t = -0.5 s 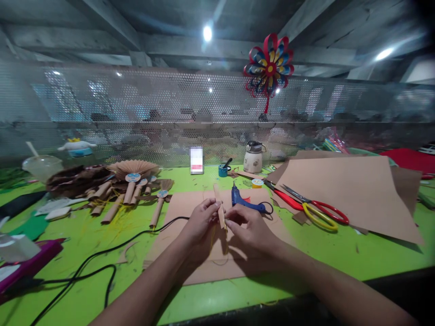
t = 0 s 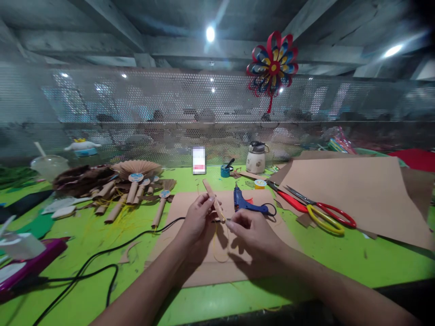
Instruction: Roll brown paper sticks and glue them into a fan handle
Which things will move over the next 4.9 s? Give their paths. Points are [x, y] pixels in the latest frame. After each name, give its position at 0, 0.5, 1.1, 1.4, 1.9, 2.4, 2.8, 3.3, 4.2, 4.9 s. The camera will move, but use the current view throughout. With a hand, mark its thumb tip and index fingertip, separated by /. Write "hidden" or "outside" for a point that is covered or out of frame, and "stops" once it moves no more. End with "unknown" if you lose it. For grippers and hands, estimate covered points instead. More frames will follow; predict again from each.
rolled brown paper stick: [215, 202] [211, 199] [210, 199] [217, 201] [219, 201] [222, 202] [222, 203] [221, 204] [221, 207] [221, 209]
thin yellow string: [217, 241] [216, 238] [216, 240] [215, 242] [215, 241] [218, 239] [217, 239] [218, 240] [232, 245] [229, 245]
left hand: [218, 197]/[216, 200] [214, 195]/[211, 197] [216, 195]/[212, 198] [223, 198]/[220, 199] [225, 200]/[222, 201] [228, 204]/[225, 204] [232, 210]/[226, 211] [231, 206]/[226, 207] [228, 208]/[223, 212] [227, 207]/[223, 212]
right hand: [227, 225]/[231, 229] [225, 236]/[230, 247] [227, 235]/[226, 236] [225, 222]/[226, 219] [226, 223]/[224, 228] [225, 218]/[228, 226] [225, 218]/[229, 226] [224, 221]/[232, 230] [226, 216]/[227, 225] [232, 211]/[234, 229]

